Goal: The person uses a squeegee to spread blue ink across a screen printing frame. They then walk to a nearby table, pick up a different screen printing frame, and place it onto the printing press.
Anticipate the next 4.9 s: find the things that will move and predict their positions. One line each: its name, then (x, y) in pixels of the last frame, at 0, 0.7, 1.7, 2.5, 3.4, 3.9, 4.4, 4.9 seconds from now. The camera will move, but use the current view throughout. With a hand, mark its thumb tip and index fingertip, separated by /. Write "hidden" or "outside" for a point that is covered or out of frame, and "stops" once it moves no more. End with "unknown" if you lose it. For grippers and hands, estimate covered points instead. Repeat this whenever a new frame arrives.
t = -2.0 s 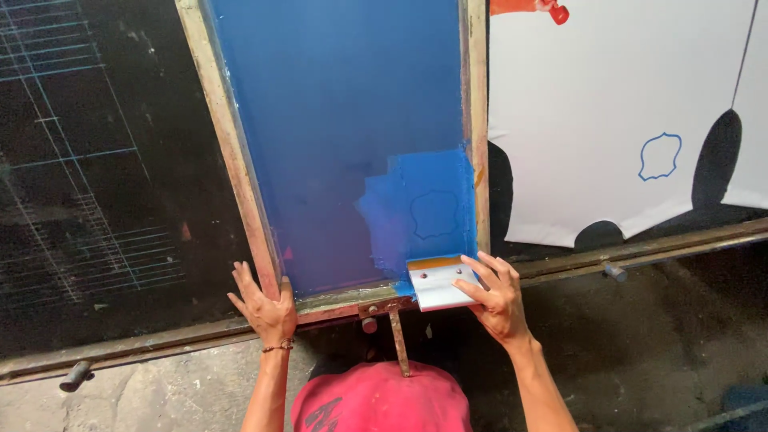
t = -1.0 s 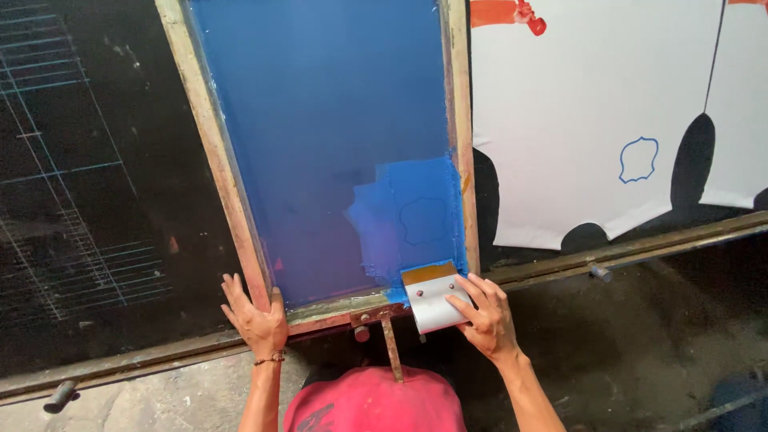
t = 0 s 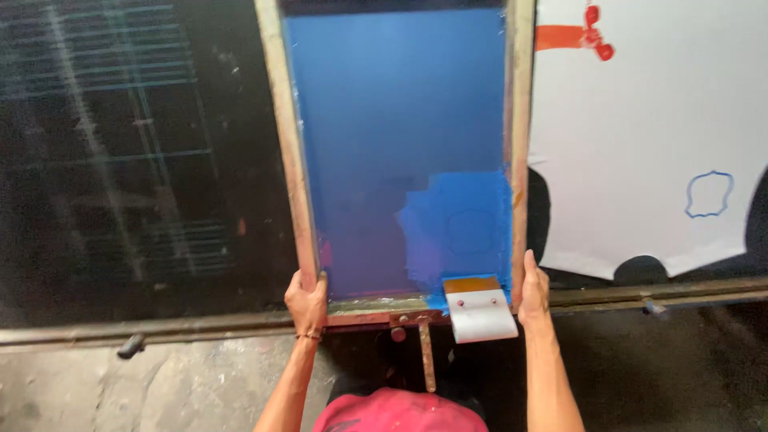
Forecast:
small metal squeegee with orange blade and blue ink: (479, 308) (495, 394) (486, 329) (468, 297) stops
wooden printing frame with blue screen: (404, 151) (375, 234) (385, 154) (396, 137) (385, 141) (386, 144) (387, 145) (393, 146)
left hand: (323, 273)/(314, 268) (303, 397)/(301, 398) (303, 306)/(298, 302) (311, 270)/(303, 263) (311, 269)/(296, 273) (312, 270)/(293, 269) (311, 268)/(297, 272) (310, 270)/(286, 258)
right hand: (529, 256)/(515, 263) (534, 318)/(541, 352) (534, 266)/(526, 280) (510, 241)/(506, 246) (508, 245)/(498, 248) (509, 247)/(501, 255) (506, 246)/(504, 244) (507, 249)/(514, 245)

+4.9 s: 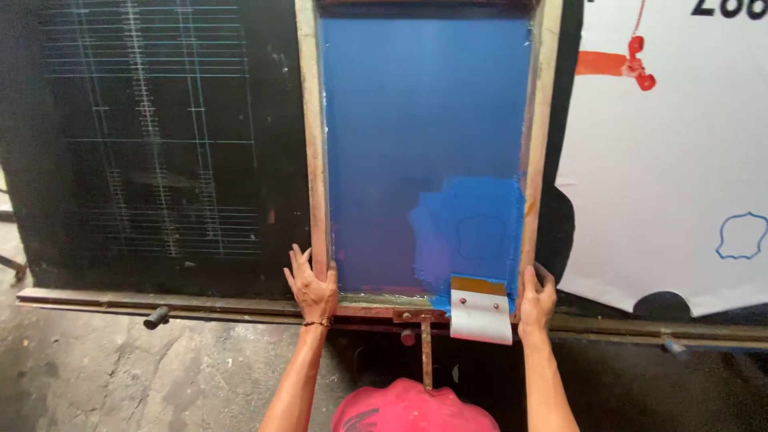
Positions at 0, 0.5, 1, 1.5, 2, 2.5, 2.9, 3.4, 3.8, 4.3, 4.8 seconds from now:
wooden printing frame with blue screen: (425, 154) (427, 152) (432, 154) (429, 153) (423, 136) (422, 136) (424, 154) (428, 158) (425, 153) (412, 161) (418, 156)
left hand: (332, 264)/(311, 250) (333, 266)/(300, 244) (332, 266)/(301, 243) (333, 262)/(319, 257) (333, 251)/(327, 248) (332, 252)/(327, 249) (332, 267)/(327, 260) (337, 272)/(321, 256) (340, 270)/(327, 257) (334, 272)/(327, 261) (321, 267)/(314, 257)
right hand: (528, 267)/(535, 264) (529, 265)/(534, 264) (532, 269)/(533, 265) (530, 269)/(527, 285) (529, 257)/(528, 253) (529, 261)/(524, 259) (530, 275)/(533, 271) (541, 288)/(542, 281) (539, 289)/(540, 279) (529, 282)/(531, 273) (534, 284)/(536, 275)

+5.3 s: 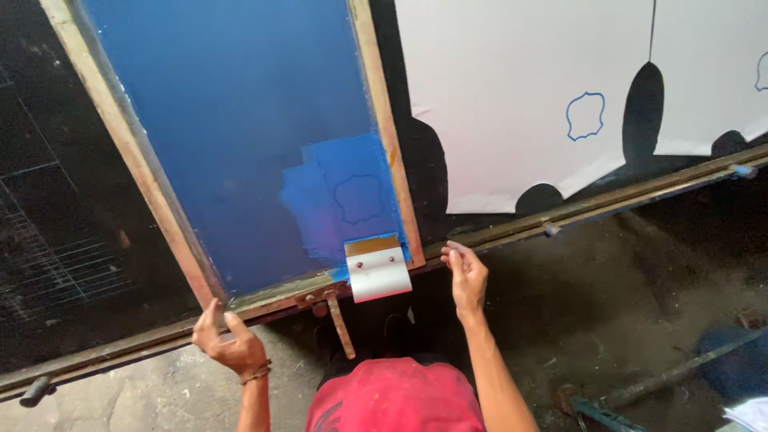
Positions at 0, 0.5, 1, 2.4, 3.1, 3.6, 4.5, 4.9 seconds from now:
left hand: (226, 315)/(215, 301) (344, 313)/(347, 303) (355, 320)/(358, 310) outside outside outside outside outside
right hand: (453, 251)/(449, 243) (424, 294)/(420, 281) (441, 291)/(434, 282) outside outside outside outside outside

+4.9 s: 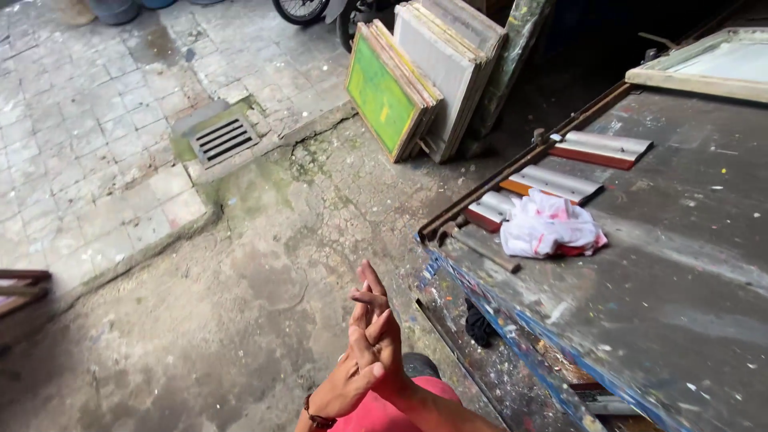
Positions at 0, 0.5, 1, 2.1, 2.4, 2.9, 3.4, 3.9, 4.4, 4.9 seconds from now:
left hand: (384, 367)/(393, 314) (353, 183)/(371, 165) (402, 84)/(422, 85) (420, 70)/(450, 94) (415, 130)/(450, 136) (434, 201)/(484, 205) (456, 223)/(502, 241) (484, 211)/(541, 228) (490, 221)/(527, 233) (549, 301)/(563, 314)
right hand: (357, 323)/(351, 305) (321, 154)/(297, 147) (370, 63)/(362, 67) (432, 77)/(457, 96) (434, 106)/(436, 112) (458, 201)/(454, 200) (470, 233)/(474, 232) (500, 232)/(534, 251) (501, 231)/(518, 234) (546, 313)/(566, 309)

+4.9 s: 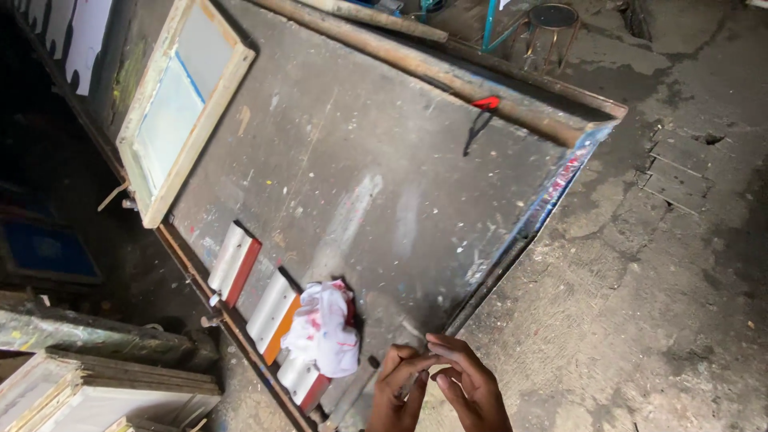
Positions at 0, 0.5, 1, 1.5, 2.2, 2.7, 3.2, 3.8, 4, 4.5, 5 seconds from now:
left hand: (429, 372)/(440, 360) (595, 333)/(613, 323) (644, 248)/(659, 243) (667, 133)/(683, 126) (676, 46)/(683, 41) (655, 21)/(657, 19) (646, 6)/(646, 6) (640, 11)/(643, 8) (641, 20)/(642, 15) (647, 26)/(649, 17) (640, 95)/(638, 93)
right hand: (442, 376)/(429, 347) (608, 335)/(583, 312) (647, 253)/(626, 240) (679, 134)/(655, 132) (682, 49)/(659, 54) (660, 23)/(640, 27) (646, 5)/(627, 12) outside/(627, 8) (646, 5)/(627, 18) (646, 23)/(635, 30) (665, 62)/(642, 75)

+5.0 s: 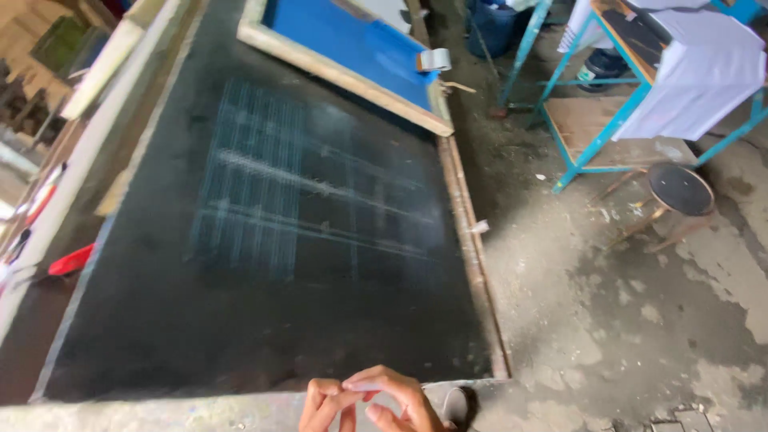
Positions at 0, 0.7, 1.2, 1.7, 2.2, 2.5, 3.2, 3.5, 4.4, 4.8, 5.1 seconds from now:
wooden printing frame with pale logo screen and blue tape: hidden (130, 27) (130, 27) (130, 27) (130, 27) (130, 27) (130, 27) (130, 27) (130, 27) (151, 24) (157, 29)
left hand: (357, 404)/(370, 397) outside outside outside outside outside outside outside (97, 22)/(108, 27) (141, 11)/(162, 22) (152, 13)/(176, 27)
right hand: (369, 407)/(348, 388) outside outside outside outside outside outside outside (84, 53)/(95, 52) (86, 79)/(94, 92) (71, 71)/(101, 83)

